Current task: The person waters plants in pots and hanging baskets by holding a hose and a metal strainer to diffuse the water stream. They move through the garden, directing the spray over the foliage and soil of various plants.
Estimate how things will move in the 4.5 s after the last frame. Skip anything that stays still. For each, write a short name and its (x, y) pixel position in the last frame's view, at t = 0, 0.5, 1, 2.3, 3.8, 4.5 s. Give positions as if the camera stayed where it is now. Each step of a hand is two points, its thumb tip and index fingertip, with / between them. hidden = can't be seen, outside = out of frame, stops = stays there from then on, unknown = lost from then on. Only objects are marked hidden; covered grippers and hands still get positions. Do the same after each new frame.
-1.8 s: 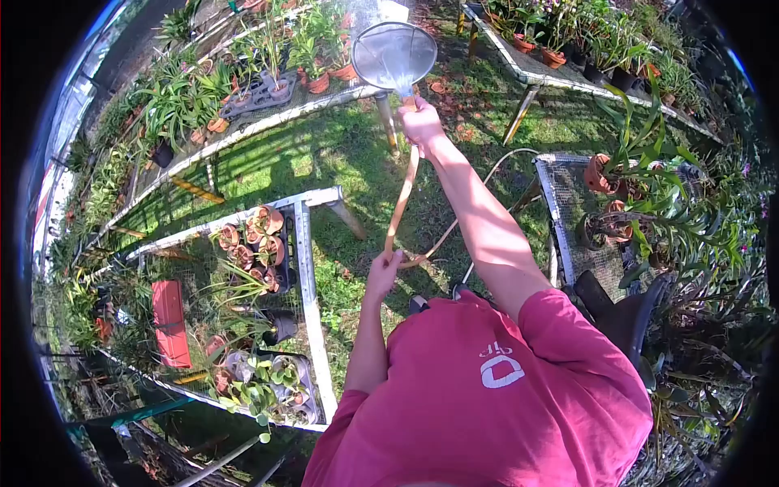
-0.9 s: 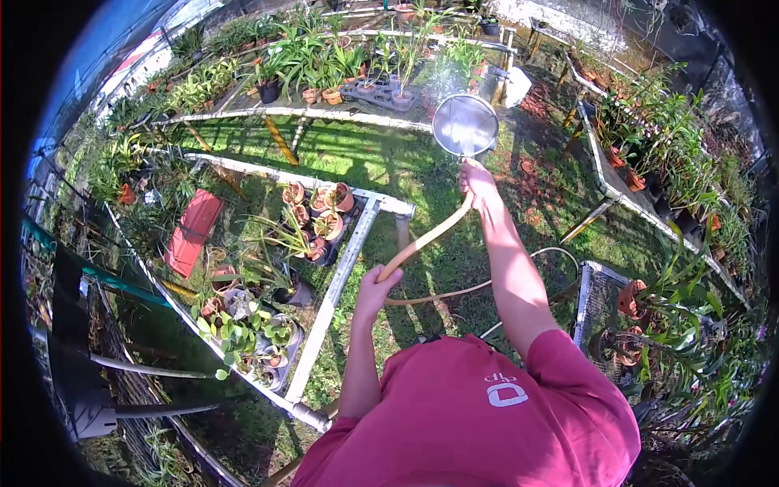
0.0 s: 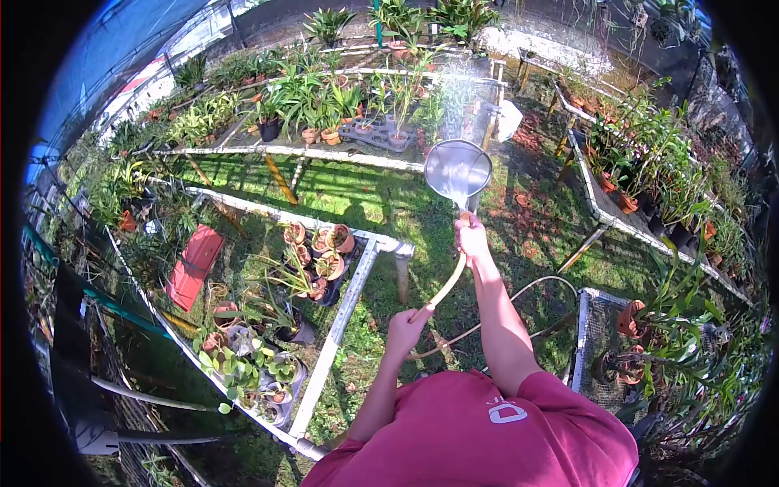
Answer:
round metal mesh strainer: (458, 169) (407, 158) (488, 157) (556, 254) (617, 384) (612, 389)
yellow-orange garden hose: (449, 282) (421, 274) (479, 259) (482, 343) (516, 436) (500, 465)
left hand: (430, 309)/(422, 326) (407, 303)/(399, 328) (466, 282)/(454, 305) (457, 358)/(439, 373) (482, 455)/(467, 458) (466, 476)/(447, 481)
right hand: (456, 221)/(456, 213) (415, 214)/(413, 205) (484, 202)/(483, 196) (523, 292)/(526, 287) (573, 400)/(577, 394) (561, 422)/(568, 415)

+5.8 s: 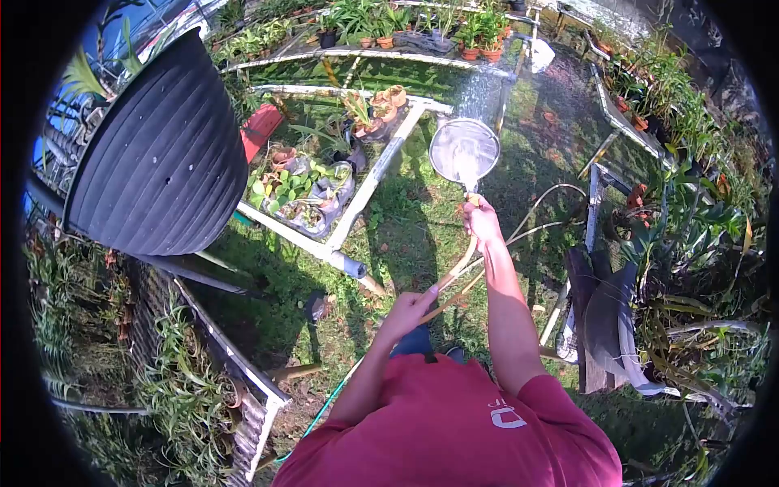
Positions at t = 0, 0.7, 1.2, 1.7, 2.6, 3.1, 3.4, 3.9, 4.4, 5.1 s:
round metal mesh strainer: (465, 151) (366, 203) (339, 210) (321, 225) (335, 248) (312, 271) (319, 286) (487, 395) (555, 465) (462, 409)
yellow-orange garden hose: (460, 265) (365, 305) (327, 319) (330, 335) (346, 358) (326, 376) (306, 386) (369, 436) (427, 484) (369, 458)
left hand: (435, 288)/(423, 316) (341, 334)/(339, 359) (299, 347)/(298, 371) (309, 362)/(306, 383) (327, 392)/(328, 411) (303, 403)/(298, 420) (283, 408)/(277, 421) (332, 443)/(324, 441) (387, 482)/(373, 475) (332, 463)/(324, 463)
right hand: (464, 203)/(464, 197) (371, 245)/(371, 240) (338, 256)/(340, 249) (332, 272)/(333, 265) (344, 293)/(346, 286) (325, 318)/(326, 309) (318, 332)/(318, 327) (432, 408)/(439, 405) (499, 470)/(506, 467) (419, 426)/(424, 424)

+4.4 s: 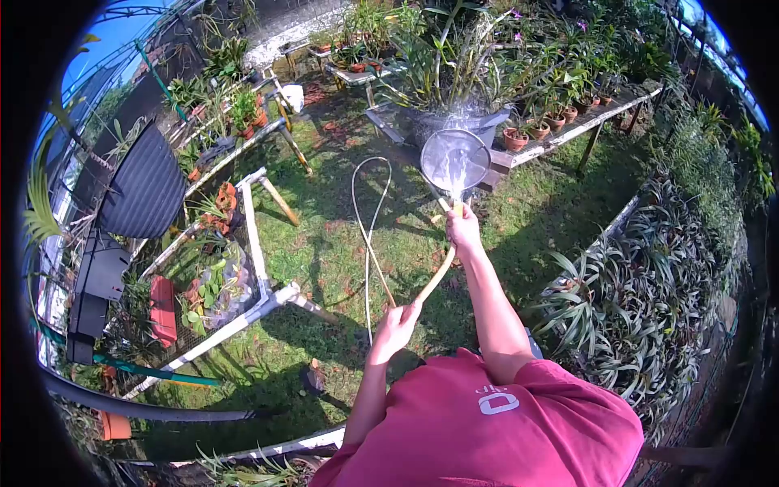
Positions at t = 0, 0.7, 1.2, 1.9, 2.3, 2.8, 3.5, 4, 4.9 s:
round metal mesh strainer: (455, 161) (362, 194) (278, 300) (241, 359) (259, 346) (229, 346) (227, 397) (229, 396) (203, 357)
yellow-orange garden hose: (438, 275) (383, 308) (337, 371) (307, 421) (325, 410) (320, 403) (313, 442) (308, 454) (292, 407)
left hand: (415, 305)/(408, 322) (370, 345)/(372, 361) (329, 403)/(339, 419) (306, 453)/(327, 465) (329, 442)/(350, 456) (334, 434)/(356, 449) (329, 470)/(346, 471) (323, 482)/(341, 484) (314, 434)/(334, 442)
right hand: (449, 210)/(449, 204) (372, 245)/(373, 240) (308, 325)/(306, 321) (272, 381)/(268, 376) (291, 372)/(288, 369) (272, 371)/(265, 364) (268, 415)/(261, 410) (267, 423)/(261, 415) (244, 379)/(240, 376)

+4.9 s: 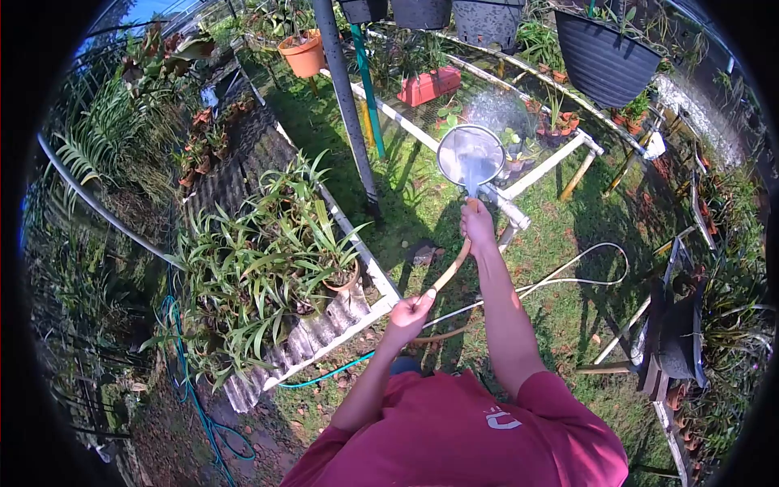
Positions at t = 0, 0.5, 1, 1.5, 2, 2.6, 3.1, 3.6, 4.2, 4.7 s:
round metal mesh strainer: (471, 157) (410, 114) (417, 110) (409, 119) (397, 122) (423, 131) (493, 169) (462, 186) (248, 115) (220, 120)
yellow-orange garden hose: (453, 268) (410, 224) (400, 210) (404, 220) (399, 224) (415, 229) (449, 250) (441, 272) (277, 242) (240, 249)
left hand: (429, 297)/(423, 318) (392, 253)/(392, 275) (377, 236)/(375, 259) (384, 246)/(381, 269) (379, 250)/(377, 273) (394, 255)/(392, 277) (427, 269)/(418, 291) (421, 293)/(416, 313) (261, 285)/(272, 309) (230, 290)/(243, 311)
right hand: (464, 208)/(464, 202) (413, 167)/(413, 163) (412, 158)/(413, 153) (409, 166)/(408, 162) (402, 170)/(401, 164) (421, 176)/(422, 173) (472, 205)/(475, 200) (454, 223)/(455, 218) (267, 167)/(268, 159) (232, 175)/(235, 164)

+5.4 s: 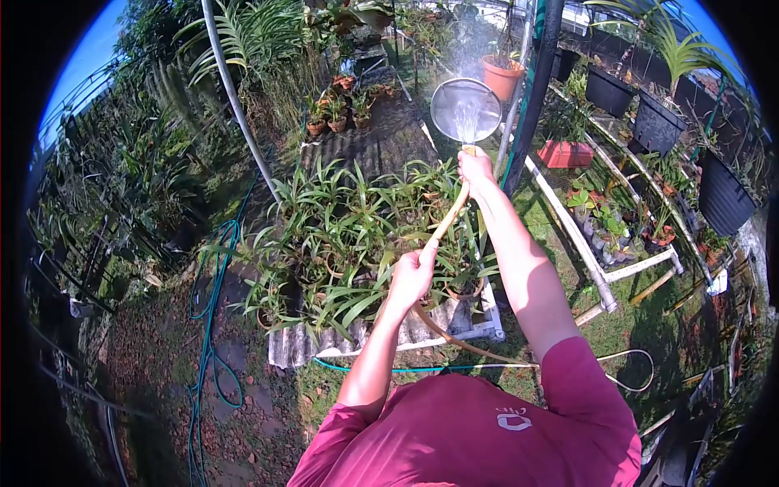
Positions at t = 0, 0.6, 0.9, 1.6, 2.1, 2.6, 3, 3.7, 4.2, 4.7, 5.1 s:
round metal mesh strainer: (466, 111) (483, 106) (462, 92) (462, 85) (450, 83) (451, 77) (452, 83) (462, 87) (493, 120) (500, 137) (521, 138)
yellow-orange garden hose: (450, 215) (458, 208) (453, 205) (448, 202) (433, 196) (439, 191) (440, 194) (443, 196) (467, 229) (481, 247) (498, 249)
left hand: (434, 245)/(428, 272) (439, 237)/(435, 263) (439, 234)/(433, 261) (434, 231)/(427, 261) (419, 230)/(415, 258) (423, 221)/(420, 249) (423, 220)/(418, 250) (427, 225)/(420, 253) (446, 255)/(435, 279) (463, 274)/(452, 297) (478, 279)/(466, 301)
right hand: (459, 153)/(461, 151) (471, 146)/(473, 143) (457, 139)/(459, 133) (454, 134)/(457, 129) (439, 132)/(443, 127) (445, 125)/(449, 121) (446, 129)/(450, 124) (452, 132)/(456, 127) (484, 167)/(485, 164) (494, 181)/(495, 178) (511, 187)/(511, 183)

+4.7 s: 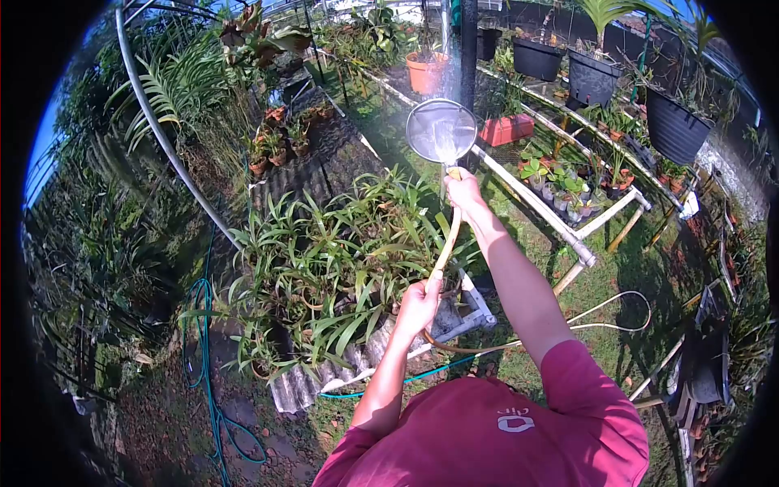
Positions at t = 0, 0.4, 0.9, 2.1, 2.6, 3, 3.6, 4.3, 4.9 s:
round metal mesh strainer: (441, 131) (461, 127) (570, 191) (638, 236) (606, 235) (585, 168) (441, 89) (462, 103) (383, 121)
yellow-orange garden hose: (449, 243) (466, 242) (523, 265) (599, 301) (571, 301) (519, 280) (387, 237) (403, 261) (329, 257)
left hand: (439, 275)/(435, 300) (455, 276)/(449, 300) (508, 285)/(494, 305) (595, 309)/(574, 323) (564, 311)/(543, 325) (472, 308)/(465, 326) (332, 270)/(319, 303) (350, 310)/(345, 338) (278, 303)/(282, 329)
right hand: (445, 177)/(445, 173) (462, 178)/(461, 174) (546, 221)/(547, 219) (618, 263)/(619, 261) (587, 264)/(590, 263) (563, 213)/(564, 211) (439, 144)/(440, 141) (448, 162)/(453, 154) (376, 168)/(376, 167)

